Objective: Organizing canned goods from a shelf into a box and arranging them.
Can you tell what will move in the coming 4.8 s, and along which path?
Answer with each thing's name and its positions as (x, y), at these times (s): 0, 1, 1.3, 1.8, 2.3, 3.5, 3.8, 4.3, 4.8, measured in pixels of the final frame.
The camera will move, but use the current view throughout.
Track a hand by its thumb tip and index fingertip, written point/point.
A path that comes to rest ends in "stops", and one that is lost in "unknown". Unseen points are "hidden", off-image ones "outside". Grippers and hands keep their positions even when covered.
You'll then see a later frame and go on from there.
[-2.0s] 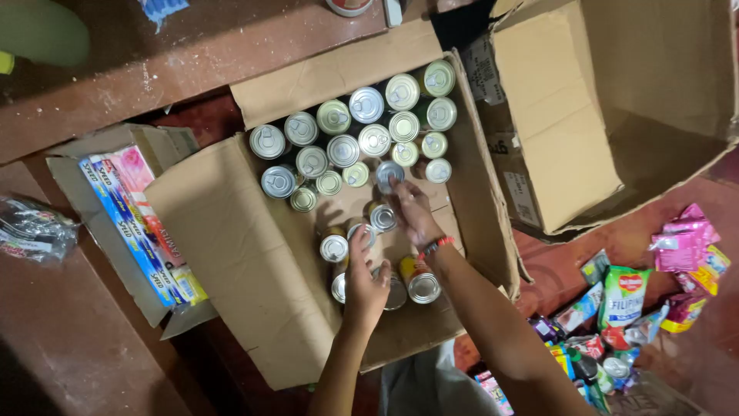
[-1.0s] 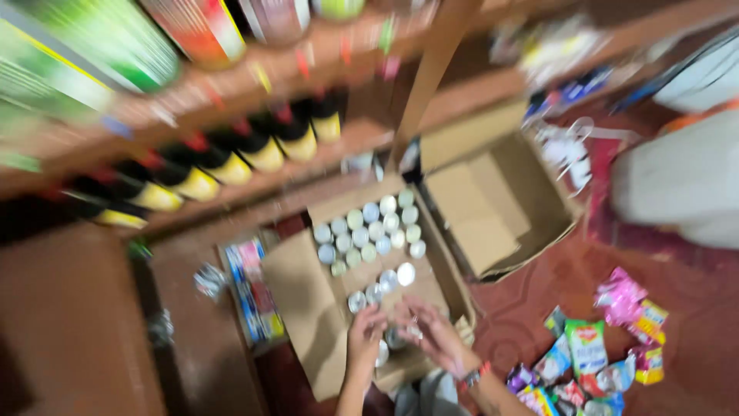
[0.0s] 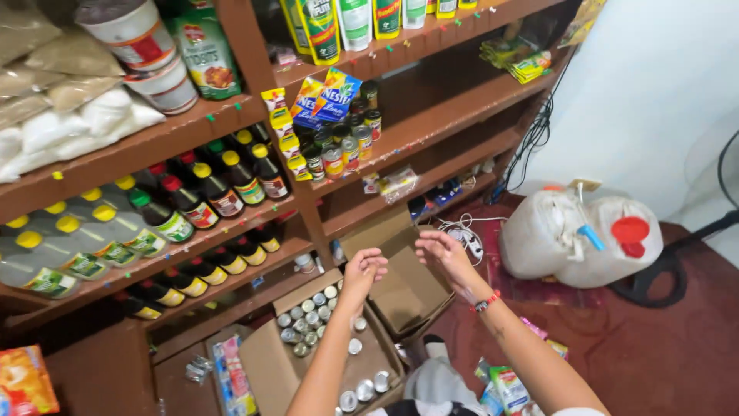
yellow Argentina can: (372, 124) (385, 115) (386, 115) (398, 122) (405, 164) (384, 194) (382, 215) (328, 332) (321, 391)
green-label can: hidden hidden hidden hidden hidden (404, 114) (418, 163) (368, 293) (367, 340)
left hand: (375, 262)/(378, 253) (381, 191)/(380, 181) (381, 189)/(379, 180) (390, 182)/(373, 168) (415, 159)/(398, 160) (396, 184)/(377, 184) (391, 209)/(378, 206) (314, 324)/(329, 321) (308, 382)/(316, 380)
right hand: (427, 243)/(421, 235) (393, 135)/(386, 112) (392, 127)/(388, 111) (396, 127)/(407, 119) (392, 124)/(387, 119) (405, 125)/(411, 122) (433, 170)/(434, 147) (385, 299)/(380, 276) (379, 353)/(375, 338)

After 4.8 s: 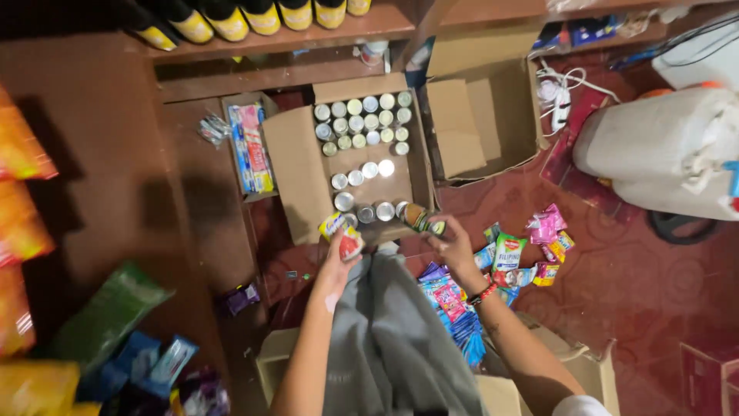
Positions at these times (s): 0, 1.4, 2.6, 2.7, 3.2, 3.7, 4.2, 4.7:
yellow Argentina can: (341, 235) (332, 182) (345, 137) stops
green-label can: (423, 220) (346, 131) (341, 136) (341, 138) (319, 143) stops
left hand: (338, 231)/(344, 227) (348, 168)/(330, 159) (348, 141)/(342, 132) (348, 143)/(341, 134) (344, 159)/(341, 148) (319, 170)/(320, 165) (427, 137)/(428, 131) (529, 86)/(533, 77)
right hand: (428, 238)/(431, 221) (349, 148)/(356, 126) (362, 144)/(368, 120) (360, 150)/(369, 122) (358, 161)/(364, 141) (379, 181)/(375, 168) (473, 151)/(470, 135) (588, 20)/outside

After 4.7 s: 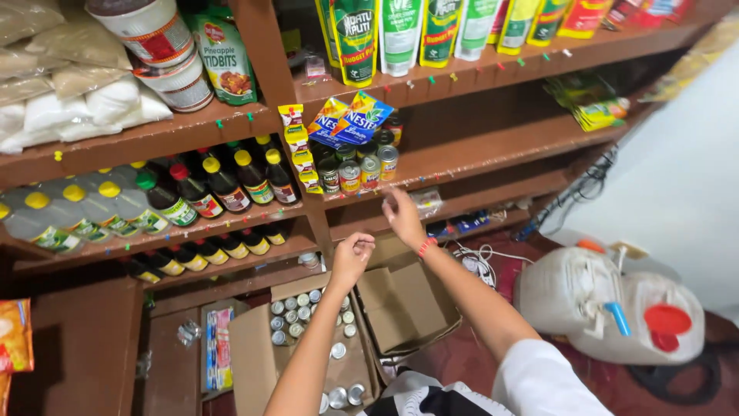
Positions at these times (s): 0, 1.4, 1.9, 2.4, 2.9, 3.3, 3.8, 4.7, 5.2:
yellow Argentina can: (369, 171) (375, 214) (365, 237) (341, 258) (265, 359) (265, 388) (296, 352) (303, 329) (335, 313)
yellow-orange can with silver lid: (388, 163) (388, 163) (392, 160) (367, 230) (309, 337) (315, 366) (328, 318) (319, 311) (319, 311)
left hand: (371, 246)/(372, 241) (388, 213)/(375, 210) (373, 233)/(364, 227) (350, 256)/(342, 249) (272, 355)/(271, 347) (276, 390)/(268, 382) (304, 356)/(295, 350) (311, 336)/(304, 327) (324, 336)/(317, 319)
right hand: (384, 203)/(383, 188) (397, 175)/(398, 155) (391, 170)/(399, 161) (364, 239)/(375, 198) (317, 343)/(327, 324) (327, 368)/(336, 368) (332, 317)/(339, 320) (320, 318)/(322, 317) (338, 318)/(344, 314)

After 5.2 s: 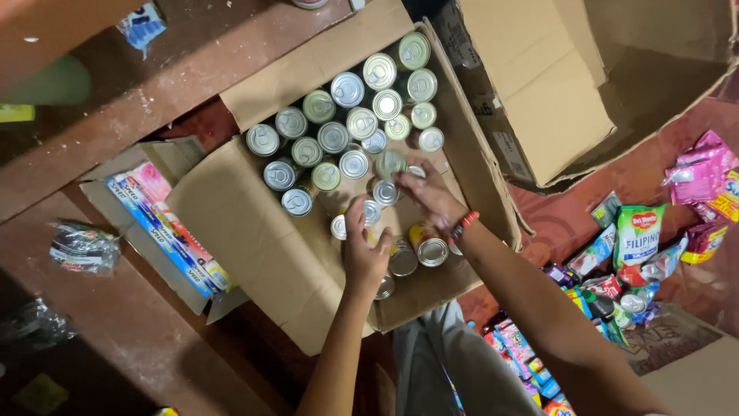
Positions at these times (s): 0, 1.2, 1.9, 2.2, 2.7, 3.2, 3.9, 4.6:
yellow Argentina can: (390, 165) (366, 146) stops
left hand: (390, 231)/(363, 199) (370, 283)/(359, 262) (434, 331)/(440, 293) (702, 211)/outside unknown
right hand: (402, 176)/(406, 159) (423, 265)/(404, 241) (704, 412)/(643, 350) outside unknown

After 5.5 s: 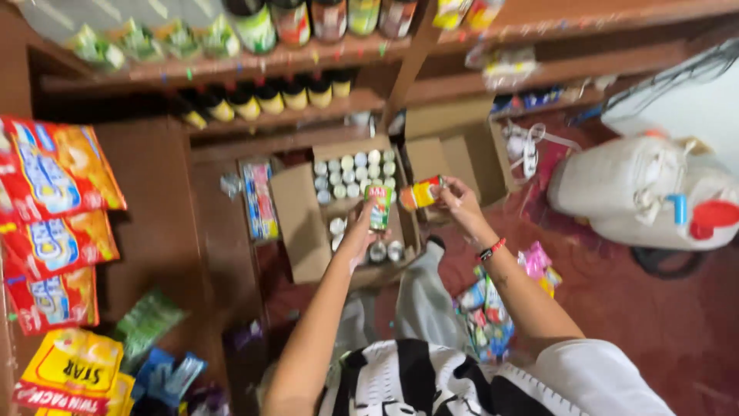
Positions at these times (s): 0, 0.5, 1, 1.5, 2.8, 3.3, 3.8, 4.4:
green 555 sardines can: (376, 207) (356, 243) (352, 235) (357, 232) (402, 177) (397, 176) (397, 176) hidden
orange and red can: (423, 193) (398, 219) (397, 178) (388, 175) (385, 177) (385, 177) (385, 177) hidden
left hand: (371, 200)/(379, 201) (353, 230)/(356, 232) (355, 218)/(356, 220) (364, 215)/(359, 211) (380, 214)/(375, 201) (376, 222)/(373, 211) (378, 211)/(383, 197) (479, 114)/(484, 97)
right hand: (436, 188)/(435, 180) (403, 219)/(411, 219) (394, 181)/(402, 168) (387, 180)/(392, 163) (405, 179)/(411, 161) (405, 207)/(408, 191) (414, 210)/(408, 202) (533, 93)/(530, 80)

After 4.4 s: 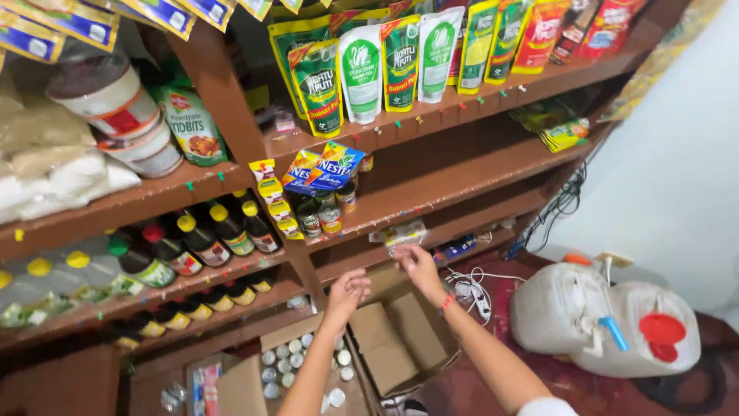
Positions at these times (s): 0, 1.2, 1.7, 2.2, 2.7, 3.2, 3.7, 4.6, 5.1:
red and yellow Alaska milk can: hidden (368, 159) (379, 215) (372, 268) (363, 290) (356, 295) (342, 295) hidden hidden
red and yellow Alaska milk can: hidden hidden hidden (374, 159) (373, 172) (380, 198) (363, 268) hidden hidden
left hand: (361, 285)/(363, 269) (364, 257)/(363, 243) (380, 236)/(352, 220) (372, 272)/(372, 262) (368, 295)/(364, 281) (347, 289)/(362, 281) (319, 293)/(351, 276) unknown
right hand: (404, 256)/(397, 246) (368, 155)/(371, 149) (389, 211)/(397, 206) (393, 185)/(394, 174) (372, 186)/(376, 176) (379, 198)/(392, 189) (370, 267)/(369, 257) (371, 170)/(373, 159) (369, 159)/(356, 159)

